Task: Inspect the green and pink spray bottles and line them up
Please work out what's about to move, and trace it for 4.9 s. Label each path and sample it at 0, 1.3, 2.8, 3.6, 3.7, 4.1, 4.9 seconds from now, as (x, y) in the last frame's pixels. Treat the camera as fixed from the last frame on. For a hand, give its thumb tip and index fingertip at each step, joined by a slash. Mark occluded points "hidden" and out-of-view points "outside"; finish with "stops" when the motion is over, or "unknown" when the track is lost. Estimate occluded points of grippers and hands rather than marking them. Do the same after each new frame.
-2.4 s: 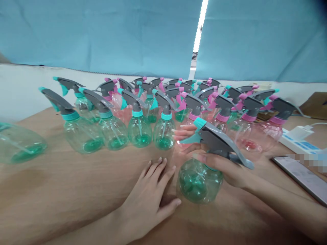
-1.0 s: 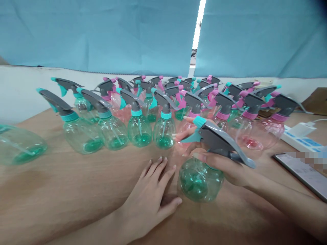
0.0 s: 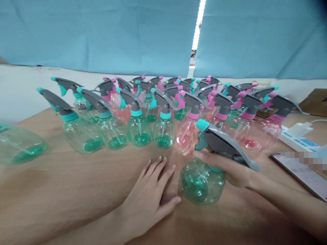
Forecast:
right hand: (196, 156)/(189, 154) (192, 155)/(179, 143) (190, 152)/(179, 140) (192, 152)/(179, 143) (191, 153)/(179, 145) (194, 153)/(186, 149) (191, 150)/(186, 149)

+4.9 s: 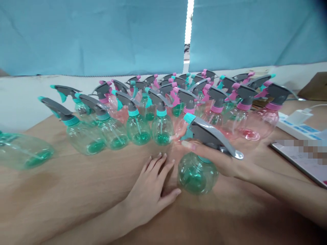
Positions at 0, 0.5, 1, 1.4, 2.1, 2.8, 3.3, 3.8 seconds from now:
green spray bottle with grey trigger head: (199, 163) (183, 169) (109, 192) (45, 205) (52, 154) (57, 141) stops
green spray bottle with grey trigger head: (83, 133) (83, 133) (83, 133) (83, 133) (84, 141) (86, 143) (78, 173) (144, 186)
left hand: (178, 190)/(175, 163) (180, 201)/(171, 161) (122, 209)/(101, 176) (57, 216)/(31, 194) (50, 162)/(30, 150) (59, 150)/(38, 140) (60, 188)/(52, 163) (147, 215)/(136, 175)
right hand: (184, 145)/(180, 144) (167, 147)/(162, 130) (48, 186)/(65, 159) outside (46, 123)/(69, 115) (51, 124)/(74, 120) (24, 160)/(58, 154) (111, 189)/(153, 180)

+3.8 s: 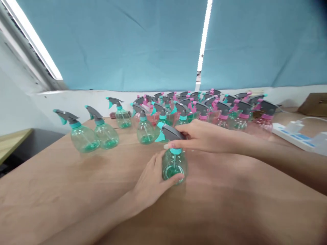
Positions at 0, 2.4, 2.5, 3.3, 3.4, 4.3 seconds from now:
green spray bottle with grey trigger head: (175, 161) (216, 152) stops
left hand: (181, 172)/(173, 150) (200, 170)/(197, 153) stops

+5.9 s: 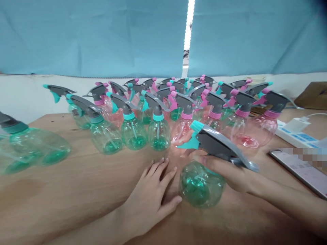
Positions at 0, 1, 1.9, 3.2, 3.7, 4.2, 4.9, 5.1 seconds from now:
right hand: (195, 157)/(187, 161) (194, 155)/(181, 149) (192, 156)/(180, 152) unknown

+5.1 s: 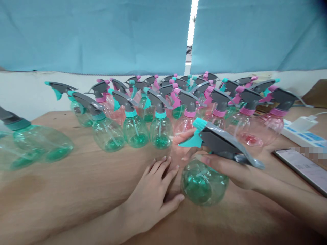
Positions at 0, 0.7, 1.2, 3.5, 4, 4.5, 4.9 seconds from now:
green spray bottle with grey trigger head: (207, 173) (207, 171) hidden hidden (206, 172) (208, 170) (194, 168)
right hand: (196, 156)/(181, 162) (200, 156)/(196, 164) unknown

